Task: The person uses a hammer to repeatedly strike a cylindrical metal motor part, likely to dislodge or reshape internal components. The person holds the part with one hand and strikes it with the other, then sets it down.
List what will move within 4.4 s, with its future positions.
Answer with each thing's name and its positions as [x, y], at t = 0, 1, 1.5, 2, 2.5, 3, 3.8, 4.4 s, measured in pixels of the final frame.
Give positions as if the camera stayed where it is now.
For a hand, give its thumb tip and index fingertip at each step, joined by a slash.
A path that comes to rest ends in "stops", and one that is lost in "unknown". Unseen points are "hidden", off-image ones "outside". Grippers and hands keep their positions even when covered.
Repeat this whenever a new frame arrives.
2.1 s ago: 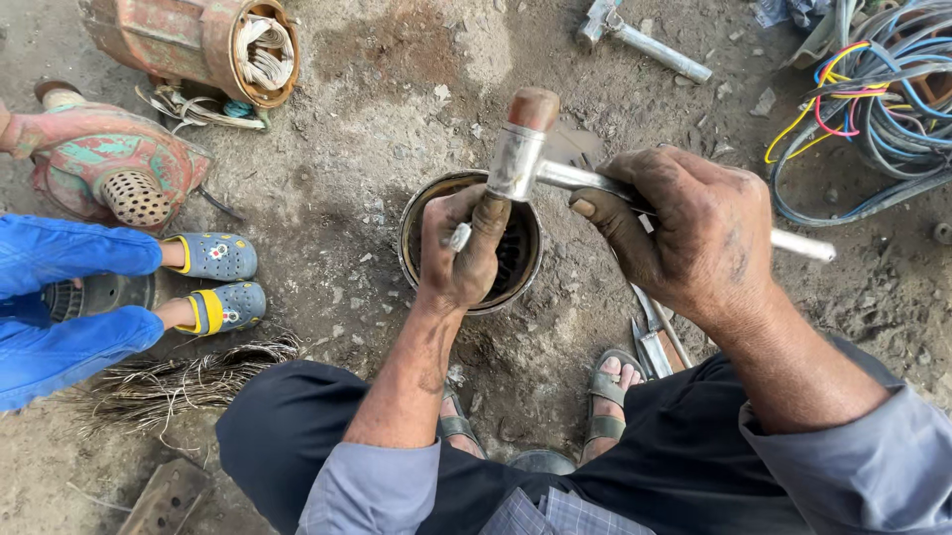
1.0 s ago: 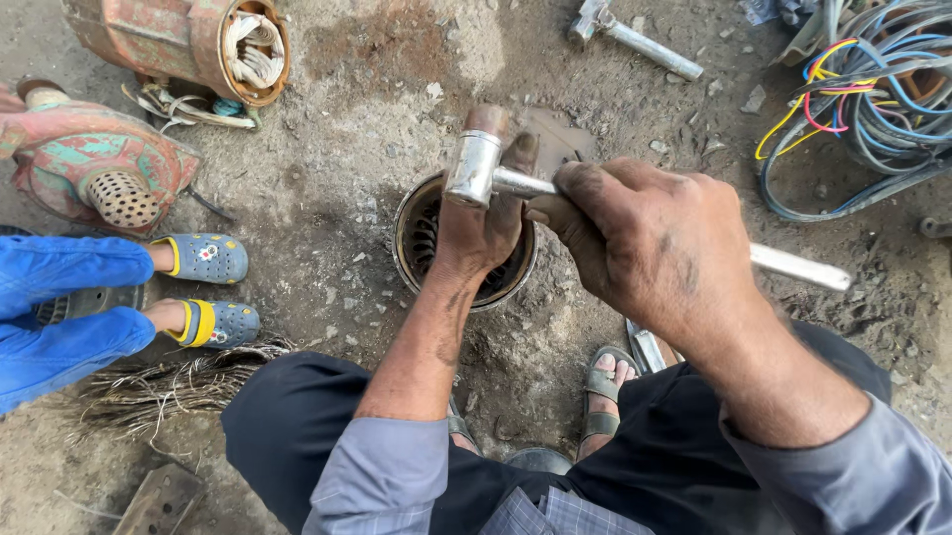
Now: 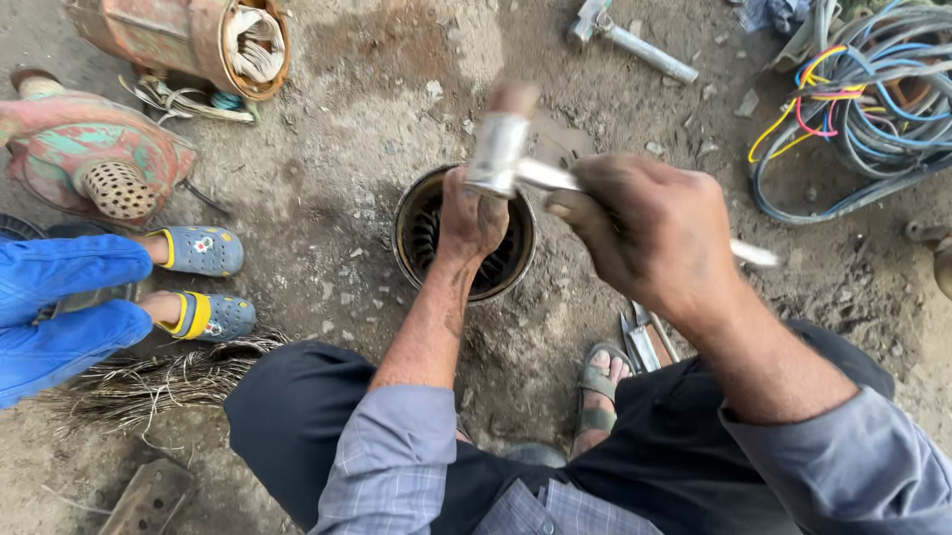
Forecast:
silver mallet with brown tip: [553, 178] [564, 160] [583, 172] [534, 158] [536, 180] [563, 138] [548, 162] [538, 161]
flat steel bar punch: hidden [424, 181] [442, 167] [434, 170] [427, 172] [419, 175] [429, 187] [434, 190]
left hand: [496, 193]/[503, 195] [449, 147]/[469, 186] [465, 157]/[489, 169] [492, 169]/[496, 173] [482, 179]/[480, 185] [440, 144]/[461, 185] [453, 149]/[484, 164] [461, 171]/[483, 159]
right hand: [547, 205]/[575, 182] [568, 189]/[595, 167] [570, 205]/[599, 162] [539, 188]/[568, 156] [532, 199]/[565, 186] [568, 166]/[599, 153] [558, 194]/[591, 158] [552, 197]/[583, 154]

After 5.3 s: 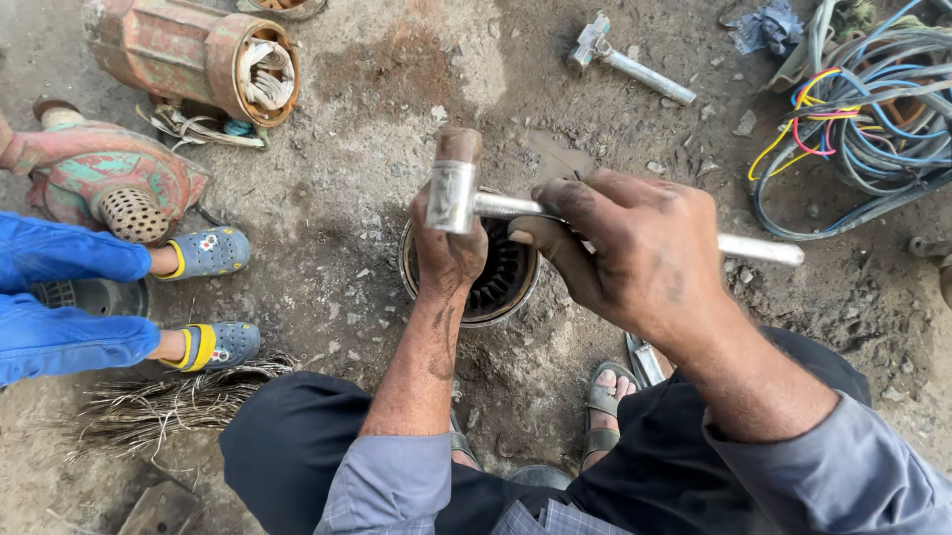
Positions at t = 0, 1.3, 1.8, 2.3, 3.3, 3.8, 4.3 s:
silver mallet with brown tip: [513, 207] [496, 206] [529, 192] [526, 207] [549, 198] [537, 205] [498, 235]
left hand: [470, 202]/[477, 201] [475, 208]/[438, 154] [484, 200]/[482, 197] [508, 218]/[497, 211] [436, 174]/[458, 206] [446, 208]/[448, 195] [463, 186]/[447, 186]
right hand: [525, 232]/[549, 199] [531, 243]/[536, 213] [529, 217]/[561, 211] [530, 223]/[557, 215] [547, 232]/[582, 202] [539, 242]/[574, 204] [508, 260]/[531, 229]

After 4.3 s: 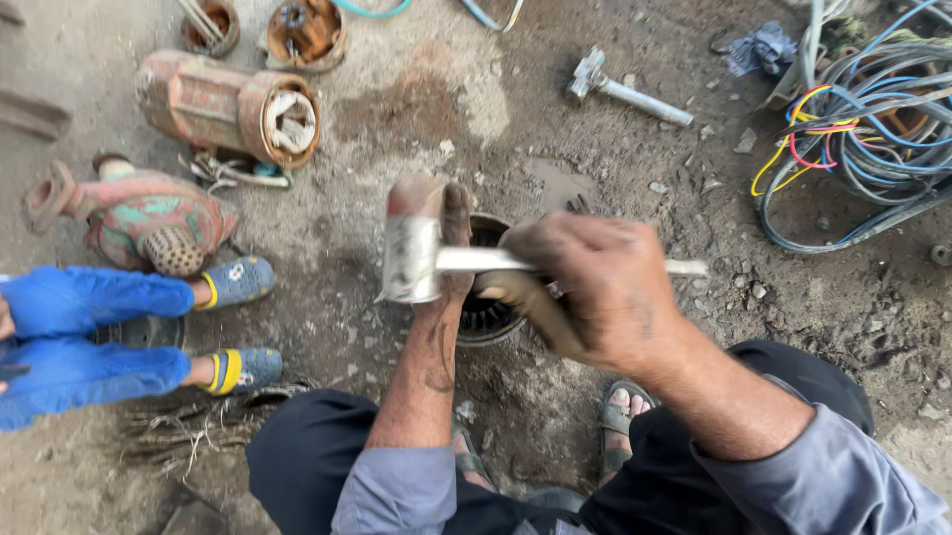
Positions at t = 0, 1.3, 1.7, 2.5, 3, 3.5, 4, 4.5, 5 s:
silver mallet with brown tip: [483, 259] [518, 231] [506, 240] [551, 227] [535, 232] [500, 258] [500, 235] [514, 231] [529, 217]
flat steel bar punch: hidden hidden hidden [448, 239] [453, 238] hidden hidden hidden [423, 224]
left hand: [466, 215]/[453, 215] [494, 232]/[485, 228] [496, 231]/[489, 235] [479, 214]/[489, 237] [490, 231]/[491, 224] [486, 217]/[487, 224] [489, 225]/[485, 231] [494, 227]/[489, 242] [444, 207]/[453, 246]
right hand: [493, 280]/[514, 252] [521, 244]/[547, 236] [509, 259]/[536, 244] [549, 258]/[573, 232] [534, 265]/[560, 234] [505, 282]/[529, 253] [499, 261]/[525, 250] [512, 247]/[537, 242] [528, 246]/[548, 225]

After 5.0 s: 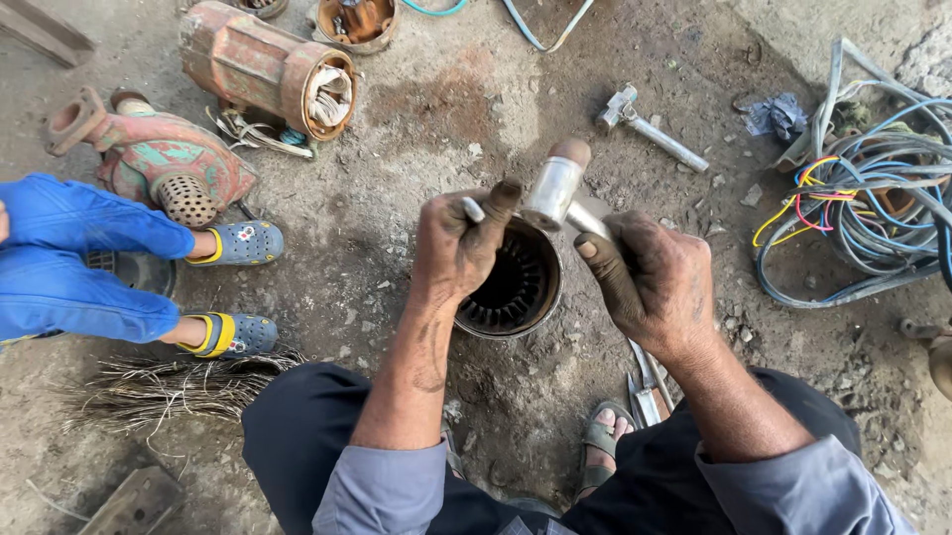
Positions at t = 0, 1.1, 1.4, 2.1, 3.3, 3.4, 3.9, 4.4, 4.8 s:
silver mallet with brown tip: [583, 218] [567, 240] [551, 239] [536, 245] [587, 212] [574, 230] [556, 240] [521, 249] [519, 219]
flat steel bar punch: [473, 210] hidden hidden hidden [473, 233] [465, 235] [466, 236] hidden hidden
left hand: [501, 196]/[493, 237] [525, 235]/[510, 226] [514, 236]/[505, 239] [515, 241]/[488, 239] [520, 219]/[498, 259] [504, 215]/[495, 252] [509, 238]/[505, 232] [490, 230]/[478, 226] [490, 225]/[492, 224]
right hand: [580, 244]/[598, 229] [563, 266]/[589, 245] [560, 265]/[585, 250] [535, 266]/[561, 256] [585, 240]/[609, 221] [576, 257]/[603, 232] [560, 271]/[590, 239] [532, 273]/[554, 248] [525, 238]/[550, 228]

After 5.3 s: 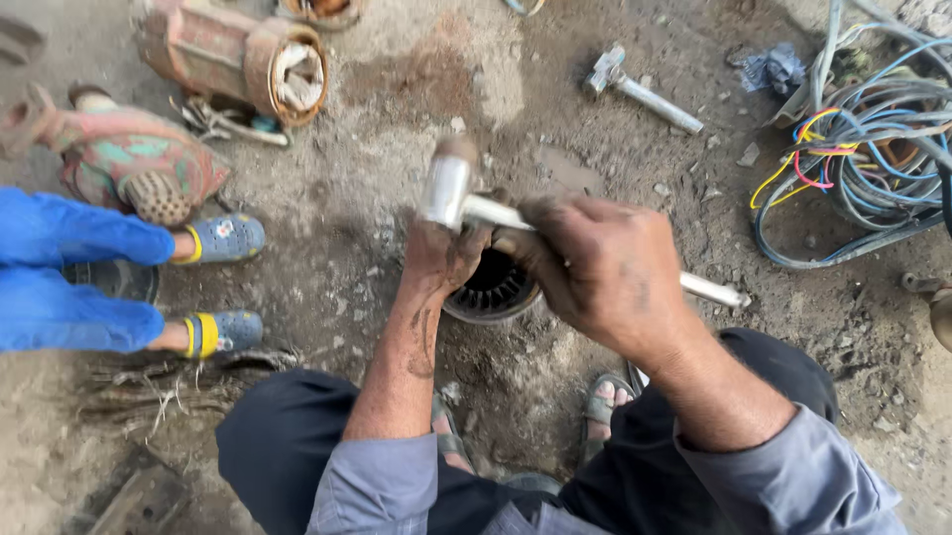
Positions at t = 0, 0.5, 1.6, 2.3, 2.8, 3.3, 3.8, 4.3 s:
silver mallet with brown tip: [498, 214] [519, 198] [599, 153] [770, 165] [711, 292] [676, 368] stops
flat steel bar punch: hidden hidden [458, 224] [522, 281] [556, 316] [534, 376] stops
cylindrical motor stator housing: [485, 270] [485, 270] [485, 270] [485, 270] [485, 270] [485, 270] [477, 259] [467, 229]
left hand: [483, 224]/[482, 207] [474, 213]/[485, 215] [490, 193]/[473, 243] [566, 279]/[564, 294] [587, 318]/[578, 322] [515, 317]/[524, 327] [470, 304]/[482, 309] [470, 298]/[482, 301]
right hand: [509, 240]/[526, 211] [512, 228]/[528, 198] [598, 190]/[617, 177] [777, 203]/[790, 177] [738, 318]/[742, 311] [701, 201]/[708, 161] [457, 305]/[474, 294] [451, 254]/[482, 244]

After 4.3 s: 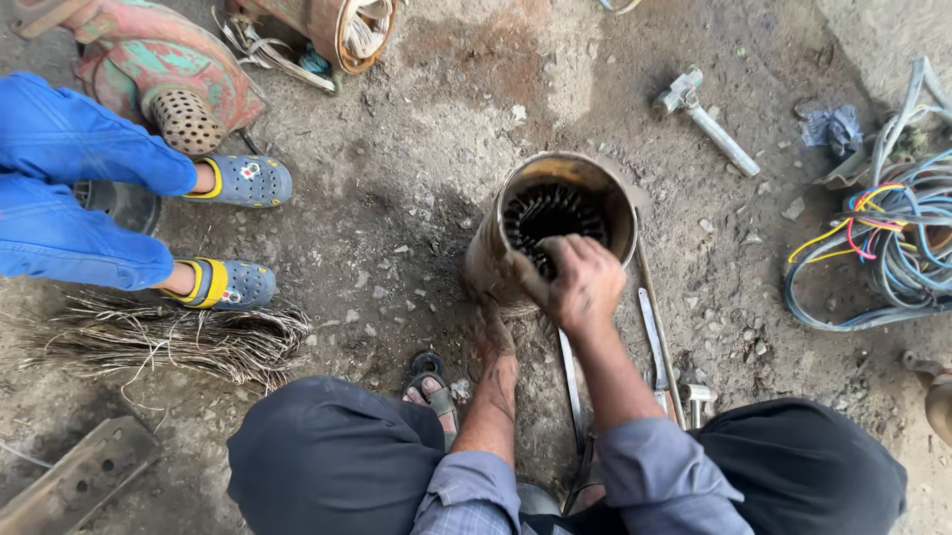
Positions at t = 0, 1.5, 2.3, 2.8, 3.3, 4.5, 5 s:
cylindrical motor stator housing: [553, 235] [497, 117] [509, 170] stops
small clump of cut winding wire: hidden [511, 292] [580, 254] [531, 372] [573, 281] [632, 228] [638, 220]
left hand: [498, 295]/[507, 300] [493, 264]/[504, 269] [464, 210]/[452, 199] [474, 246]/[454, 216] [406, 251]/[387, 222] outside unknown
right hand: [514, 253]/[545, 248] [521, 181]/[526, 145] [559, 253]/[573, 249] [509, 375]/[524, 359] [548, 275]/[563, 269] [601, 241]/[628, 262] [631, 219]/[647, 214]

